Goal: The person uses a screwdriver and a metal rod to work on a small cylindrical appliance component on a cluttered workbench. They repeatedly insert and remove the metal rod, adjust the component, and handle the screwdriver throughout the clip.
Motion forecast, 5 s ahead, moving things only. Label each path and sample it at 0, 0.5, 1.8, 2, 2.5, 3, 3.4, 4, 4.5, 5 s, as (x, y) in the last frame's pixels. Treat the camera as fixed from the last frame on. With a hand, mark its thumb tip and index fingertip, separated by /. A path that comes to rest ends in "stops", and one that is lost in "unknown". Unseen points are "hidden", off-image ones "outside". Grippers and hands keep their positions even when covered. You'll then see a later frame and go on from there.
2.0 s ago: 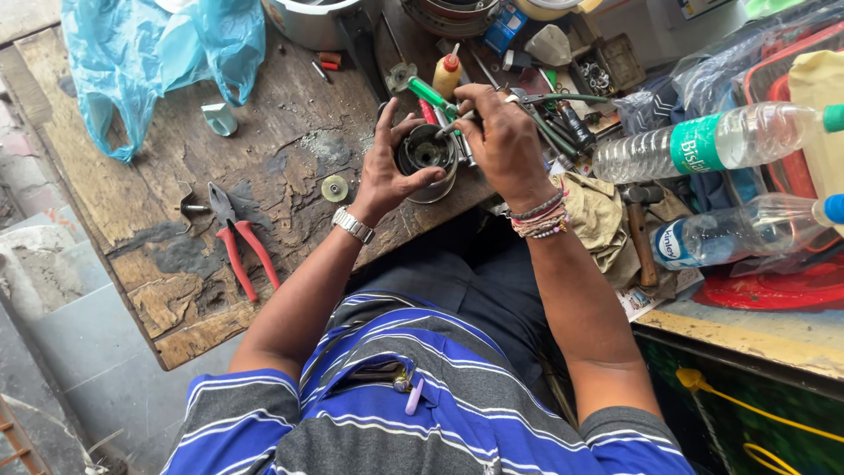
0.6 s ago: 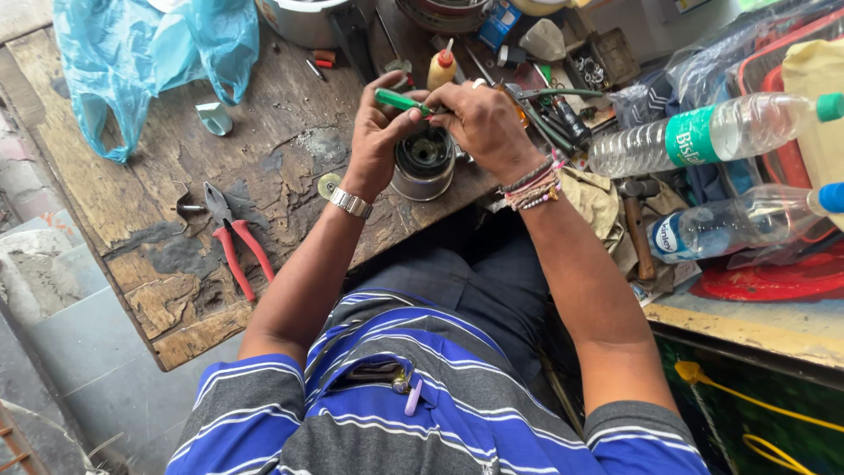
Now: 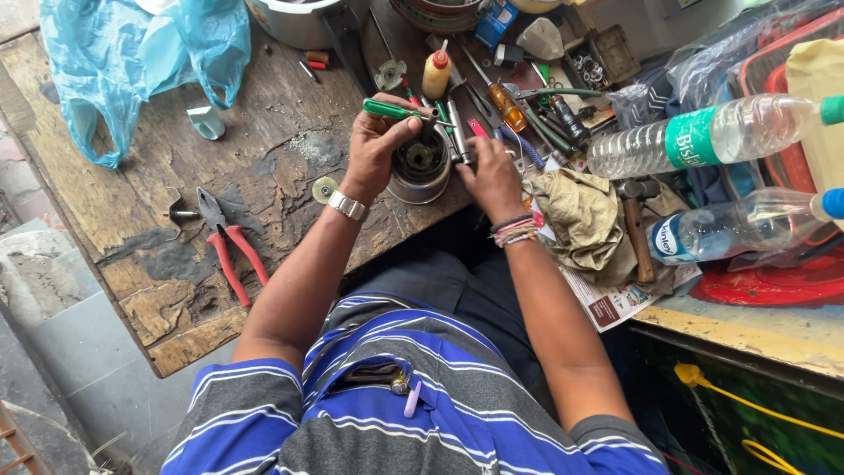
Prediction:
green-handled screwdriver: (398, 112) (396, 110) (397, 107) (398, 107) (400, 106) (397, 110) (402, 110) hidden hidden (439, 113)
small steel mixer jar with black base: (419, 166) (419, 166) (419, 166) (419, 166) (419, 166) (419, 163) (415, 160) (415, 172) (419, 187) (411, 166)
thick metal socket tube: (459, 132) (483, 134) (448, 88) (444, 92) (482, 142) (472, 144) (462, 146) stops
left hand: (414, 123)/(408, 109) (413, 122)/(410, 108) (415, 118)/(411, 104) (418, 119)/(413, 104) (416, 119)/(413, 102) (413, 118)/(410, 104) (392, 88)/(405, 88) (442, 132)/(415, 124) (441, 133)/(420, 121) (443, 132)/(452, 107)
right hand: (461, 164)/(472, 141) (481, 145)/(483, 145) (454, 136)/(464, 88) (454, 139)/(466, 91) (486, 158)/(497, 126) (411, 173)/(450, 107) (401, 171)/(435, 115) (397, 180)/(423, 133) (401, 176)/(432, 124) (396, 174)/(421, 124)

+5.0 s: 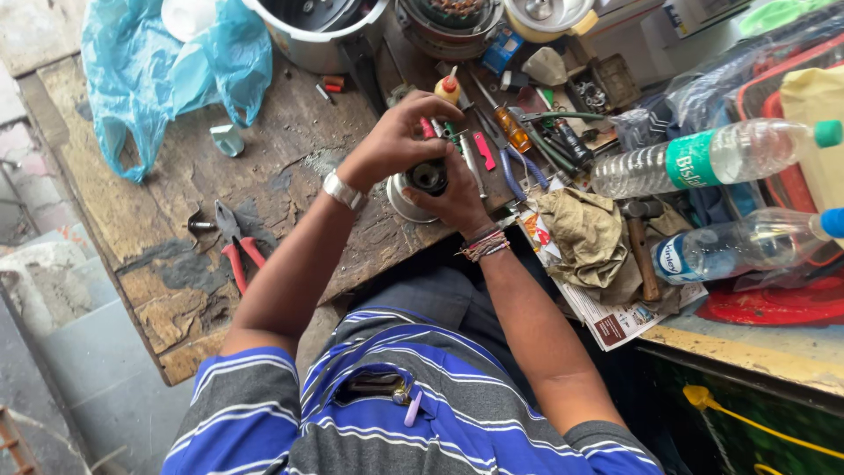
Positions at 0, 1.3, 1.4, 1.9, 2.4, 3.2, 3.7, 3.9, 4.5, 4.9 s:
green-handled screwdriver: (448, 135) (430, 168) (430, 168) (440, 164) (455, 166) (465, 152) (445, 135) (448, 135) (446, 120) hidden
small steel mixer jar with black base: (421, 185) (427, 184) (423, 184) (427, 173) (428, 178) (428, 181) (428, 185) (429, 183) (428, 182) (430, 207)
left hand: (452, 152)/(461, 129) (410, 147)/(403, 107) (398, 162)/(389, 121) (437, 182)/(422, 136) (445, 195)/(433, 143) (444, 196)/(439, 143) (439, 203)/(436, 151) (442, 200)/(439, 147) (443, 200)/(440, 149) (437, 201)/(435, 172)
right hand: (405, 192)/(430, 145) (421, 196)/(458, 136) (422, 195)/(464, 142) (419, 187)/(457, 140) (453, 181)/(452, 132) (486, 149)/(485, 132) (443, 96)/(430, 92) (450, 99)/(455, 83) (433, 155)/(441, 89) (418, 180)/(418, 150)

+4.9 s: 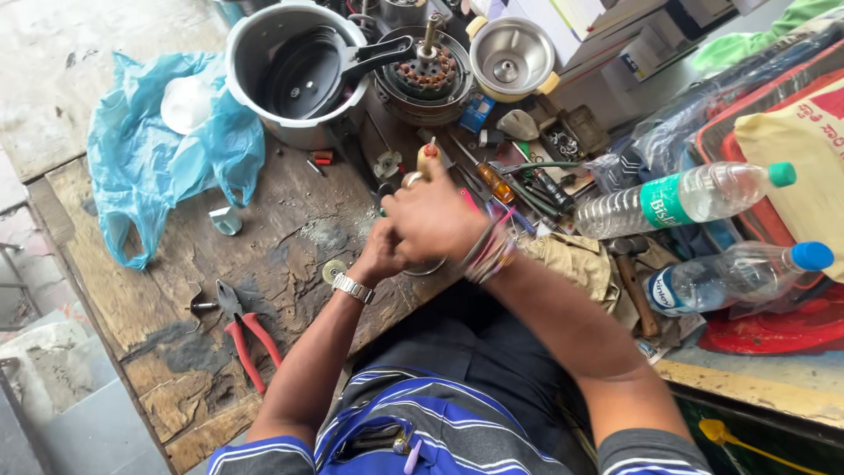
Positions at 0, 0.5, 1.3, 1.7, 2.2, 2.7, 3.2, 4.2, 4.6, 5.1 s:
green-handled screwdriver: hidden hidden (449, 207) (442, 204) (432, 208) (422, 213) (443, 220) (450, 207) (453, 202) (445, 207)
small steel mixer jar with black base: (422, 261) (423, 251) (423, 234) (422, 235) (418, 238) (417, 232) (420, 233) (424, 231) (425, 230) (416, 259)
left hand: (429, 254)/(424, 226) (424, 238)/(417, 209) (435, 248)/(426, 199) (434, 248)/(423, 200) (426, 245)/(416, 205) (424, 232)/(424, 198) (434, 243)/(430, 196) (436, 241)/(425, 200) (441, 246)/(431, 195) (440, 245)/(429, 203)
right hand: (408, 237)/(405, 209) (368, 224)/(393, 213) (455, 228)/(443, 186) (468, 206)/(456, 189) (390, 181)/(392, 179) (386, 271)/(371, 240) (429, 249)/(428, 240) (382, 228)/(384, 223) (469, 213)/(478, 205) (387, 204)/(388, 196)

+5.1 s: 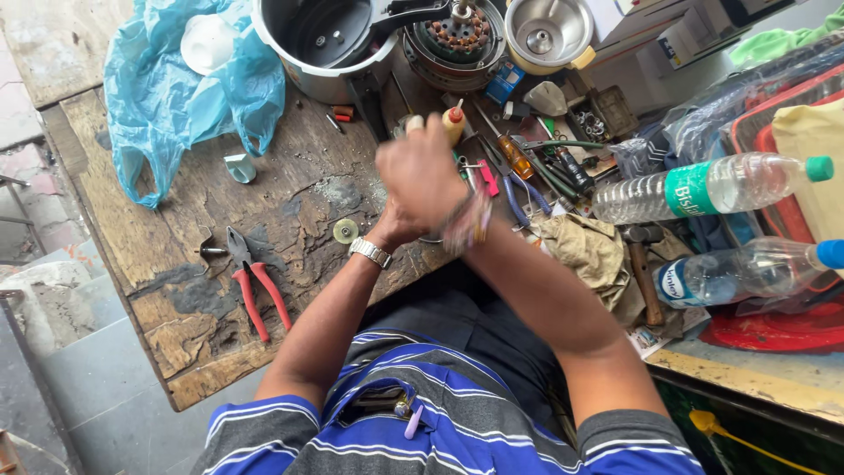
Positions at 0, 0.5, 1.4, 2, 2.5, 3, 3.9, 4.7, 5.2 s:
green-handled screwdriver: (465, 176) (456, 181) (438, 189) (440, 170) (467, 182) (437, 163) (390, 212) (382, 225) (365, 233)
slim metal rod: hidden hidden hidden (459, 164) (459, 172) hidden hidden (484, 175) (466, 174)
small steel mixer jar with black base: (430, 227) (436, 204) (433, 206) (437, 204) (440, 202) (441, 200) (438, 193) (431, 204) (415, 208)
left hand: (455, 216)/(448, 172) (454, 221)/(450, 169) (449, 217)/(448, 167) (443, 200)/(445, 164) (452, 221)/(452, 165) (455, 218)/(450, 166) (449, 209)/(450, 163) (444, 223)/(441, 161) (429, 229)/(422, 173)
right hand: (406, 168)/(408, 160) (444, 223)/(450, 217) (442, 215)/(434, 201) (399, 196)/(402, 173) (482, 203)/(481, 193) (437, 135)/(440, 123) (432, 217)/(428, 193) (510, 175)/(511, 171) (491, 167)/(489, 170)

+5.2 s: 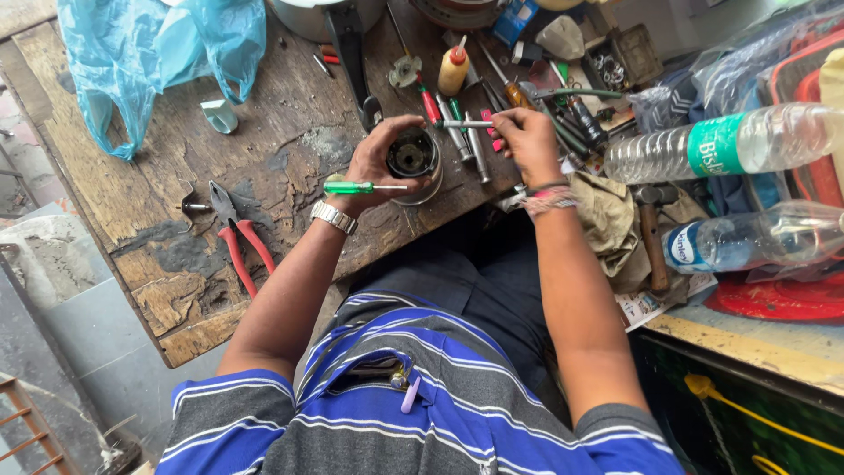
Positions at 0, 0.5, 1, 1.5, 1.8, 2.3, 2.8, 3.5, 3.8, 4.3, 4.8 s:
slim metal rod: (470, 124) (473, 128) (472, 134) (469, 132) (466, 128) (472, 136) (483, 139) (479, 136) (472, 126) (468, 124) (474, 129)
right hand: (497, 117)/(495, 119) (491, 118)/(492, 119) (489, 129)/(488, 130) (483, 126)/(485, 125) (483, 125)/(482, 125) (489, 132)/(493, 127) (497, 141)/(499, 131) (492, 136)/(495, 130) (480, 122)/(482, 115) (477, 116)/(478, 108) (488, 115)/(490, 114)

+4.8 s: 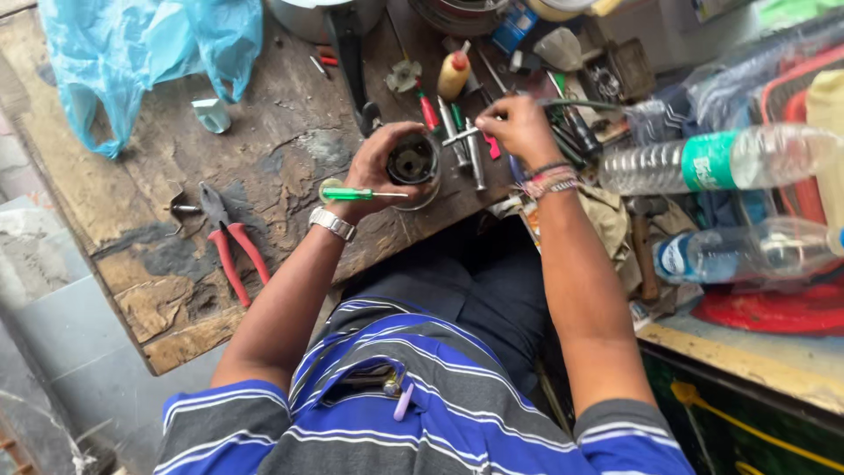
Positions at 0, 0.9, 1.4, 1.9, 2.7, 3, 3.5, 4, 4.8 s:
slim metal rod: (468, 133) (476, 123) (495, 126) (513, 129) (469, 119) (460, 128) (465, 123) (468, 126) (470, 147)
right hand: (483, 120)/(485, 119) (492, 108)/(490, 112) (505, 115)/(513, 124) (528, 120)/(518, 131) (479, 120)/(480, 117) (476, 126)/(475, 123) (484, 124)/(481, 121) (483, 126)/(481, 120) (477, 139)/(488, 140)

